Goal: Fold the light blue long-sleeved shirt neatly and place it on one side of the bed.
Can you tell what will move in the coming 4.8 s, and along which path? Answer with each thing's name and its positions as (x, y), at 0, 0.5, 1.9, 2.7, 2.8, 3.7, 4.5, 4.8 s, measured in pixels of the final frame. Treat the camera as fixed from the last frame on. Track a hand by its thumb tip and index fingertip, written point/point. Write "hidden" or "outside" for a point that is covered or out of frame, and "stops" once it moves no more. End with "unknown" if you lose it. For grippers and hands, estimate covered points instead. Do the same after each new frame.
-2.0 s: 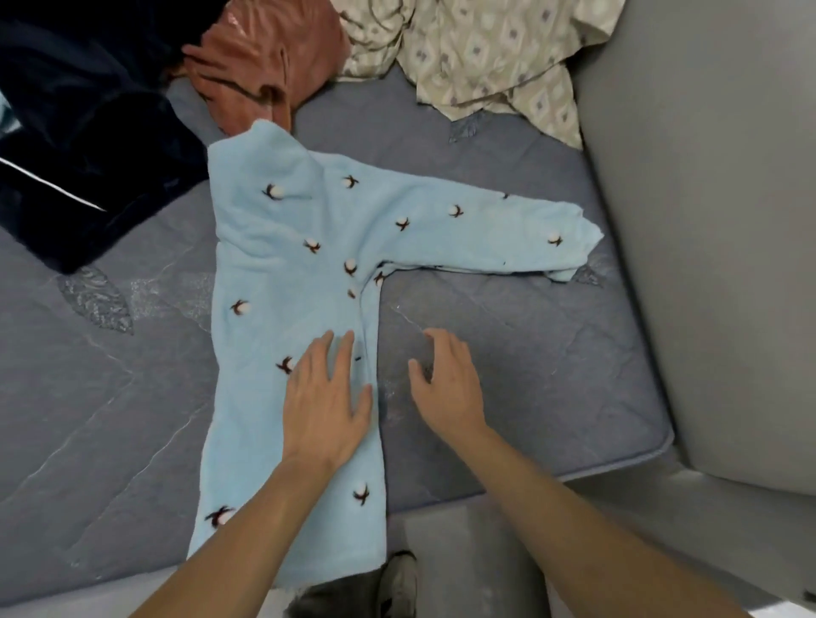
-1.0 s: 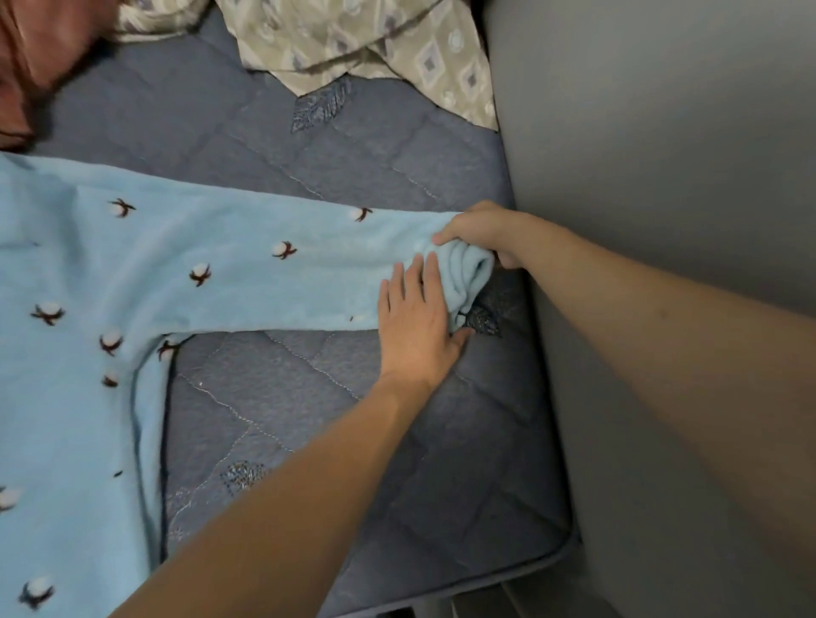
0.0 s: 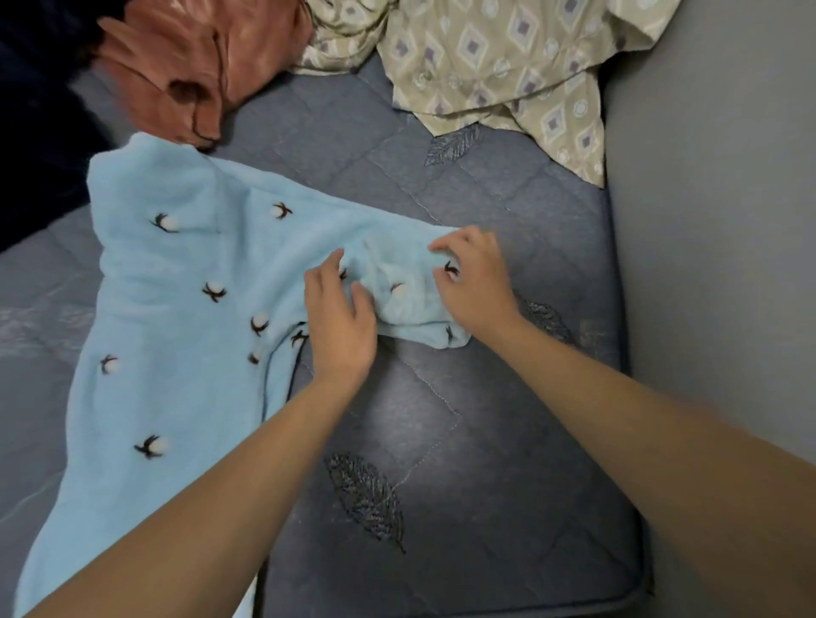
light blue long-sleeved shirt: (198, 357) (198, 352) (181, 362) (163, 397) (163, 412) (59, 544) (145, 381) (169, 368)
left hand: (356, 286)/(344, 256) (359, 310)/(378, 299) (143, 276)/(154, 263) (77, 545)/(72, 477) (74, 601)/(53, 532) outside (136, 553)/(125, 455) (136, 507)/(127, 433)
right hand: (442, 275)/(432, 255) (452, 259)/(475, 262) (264, 261)/(262, 214) (194, 512)/(219, 460) (198, 557)/(244, 504) outside (185, 536)/(188, 448) (270, 505)/(234, 438)

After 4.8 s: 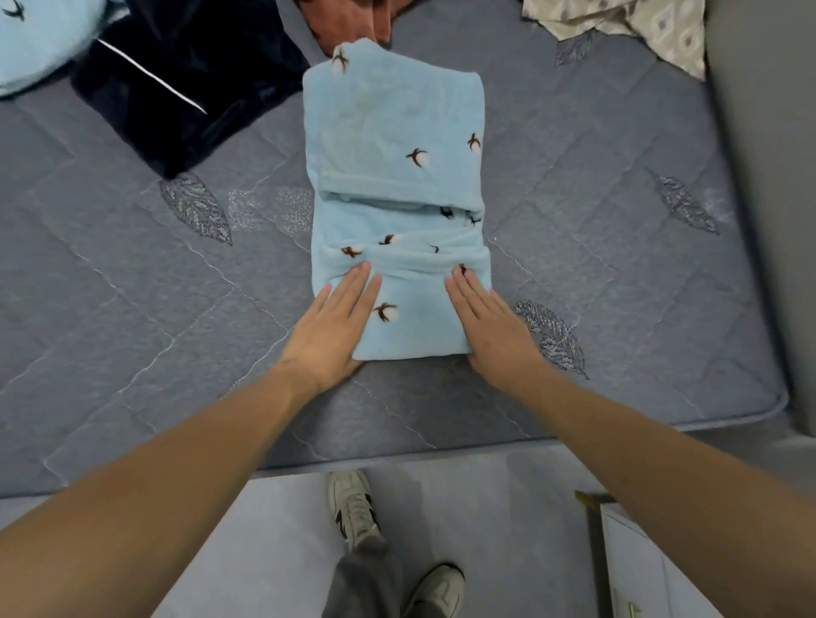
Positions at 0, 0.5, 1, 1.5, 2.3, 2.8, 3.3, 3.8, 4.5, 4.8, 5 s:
light blue long-sleeved shirt: (399, 219) (414, 350) (430, 372) (444, 292) (400, 256) (405, 256) (106, 267) outside outside outside outside
left hand: (368, 347)/(371, 274) (337, 503)/(378, 435) (351, 517)/(367, 456) (360, 263)/(359, 216) (351, 189)/(337, 172) (347, 205)/(318, 204) outside outside outside outside outside
right hand: (476, 344)/(456, 277) (515, 471)/(483, 424) (548, 499)/(523, 456) (539, 271)/(548, 231) (418, 216)/(456, 181) (424, 229)/(468, 170) (90, 224)/(132, 98) outside outside outside outside

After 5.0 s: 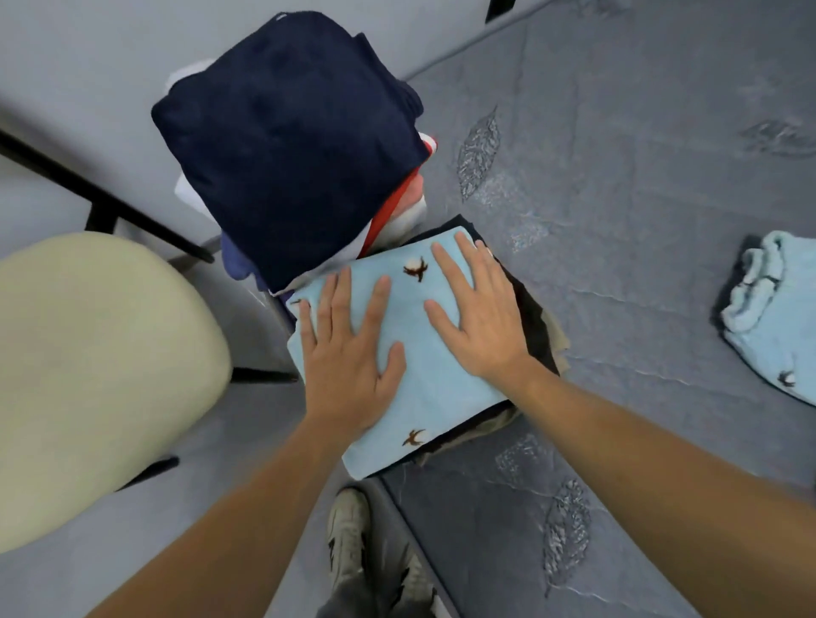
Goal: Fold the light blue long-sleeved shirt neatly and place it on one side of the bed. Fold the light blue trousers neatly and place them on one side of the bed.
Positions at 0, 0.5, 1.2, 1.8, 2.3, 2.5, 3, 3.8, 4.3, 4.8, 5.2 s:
light blue long-sleeved shirt: (414, 354) (410, 342) (457, 418) stops
light blue trousers: (780, 319) (780, 319) (780, 319) (780, 319) outside outside outside (789, 528) (782, 526) (790, 537) outside
left hand: (394, 337)/(375, 280) (396, 328)/(380, 274) (458, 314)/(457, 241) (697, 355)/(709, 300) (748, 332)/(756, 314) (729, 356)/(742, 348) (719, 530)/(763, 492) outside/(648, 600) outside/(699, 594) outside outside
right hand: (431, 298)/(443, 246) (431, 290)/(445, 240) (489, 312)/(508, 255) (734, 380)/(793, 337) (759, 351)/(783, 324) (751, 378)/(762, 354) (747, 551)/(735, 553) outside outside outside outside

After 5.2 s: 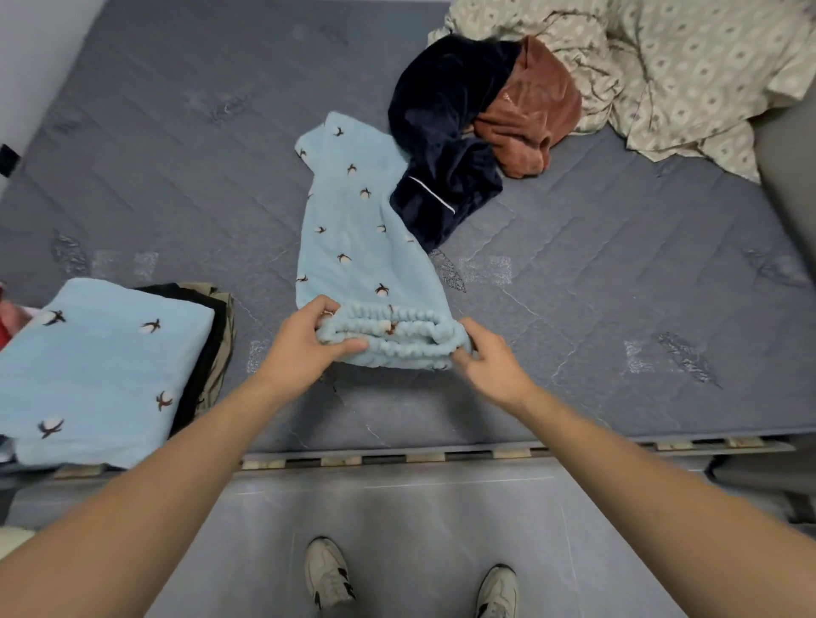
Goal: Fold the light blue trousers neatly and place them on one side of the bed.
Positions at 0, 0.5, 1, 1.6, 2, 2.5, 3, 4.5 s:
light blue trousers: (360, 242) (476, 218) (719, 38) (736, 140) (767, 189) hidden hidden (455, 287)
left hand: (368, 346)/(348, 327) (464, 84)/(431, 60) unknown
right hand: (451, 350)/(451, 348) (806, 86)/(802, 123) unknown

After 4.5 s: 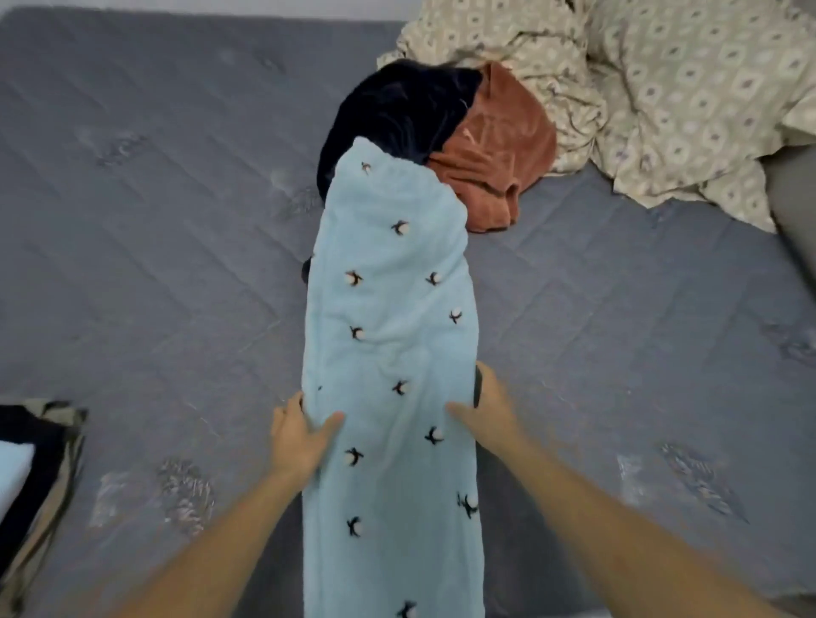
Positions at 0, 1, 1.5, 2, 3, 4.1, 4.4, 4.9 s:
light blue trousers: (393, 382) (392, 432) (384, 493) (382, 564) (396, 483) (388, 284) (388, 288) (395, 336)
left hand: (345, 411)/(319, 396) outside/(342, 611) outside outside (308, 599)/(332, 595) (357, 211)/(334, 176) (350, 347)/(319, 335) (343, 421)/(328, 405)
right hand: (445, 402)/(465, 365) (435, 605)/(442, 551) outside outside (495, 602)/(481, 589) (434, 233)/(456, 206) (419, 339)/(470, 304) (442, 421)/(474, 373)

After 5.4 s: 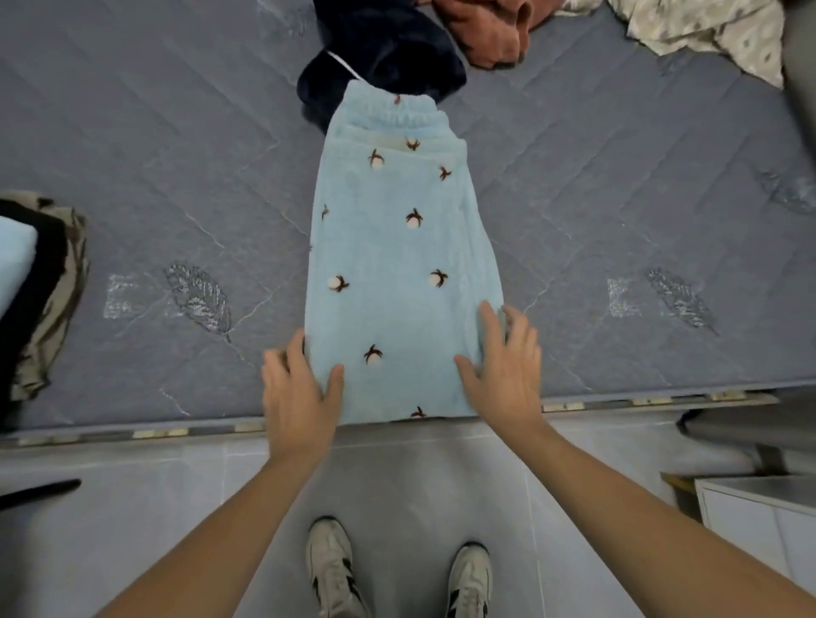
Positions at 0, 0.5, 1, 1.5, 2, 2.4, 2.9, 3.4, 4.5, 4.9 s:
light blue trousers: (398, 261) (400, 264) (414, 300) (423, 236) (398, 177) (399, 190) (330, 182) outside outside outside
left hand: (337, 368)/(308, 340) (319, 414)/(361, 355) (312, 454)/(367, 395) (338, 270)/(342, 244) (354, 128)/(319, 91) (369, 174)/(360, 185) (279, 160)/(268, 157) outside outside outside
right hand: (461, 356)/(485, 308) (480, 402)/(444, 349) (522, 426)/(472, 381) (508, 261)/(505, 247) (421, 173)/(426, 143) (432, 184)/(477, 161) (375, 176)/(423, 122) outside outside outside

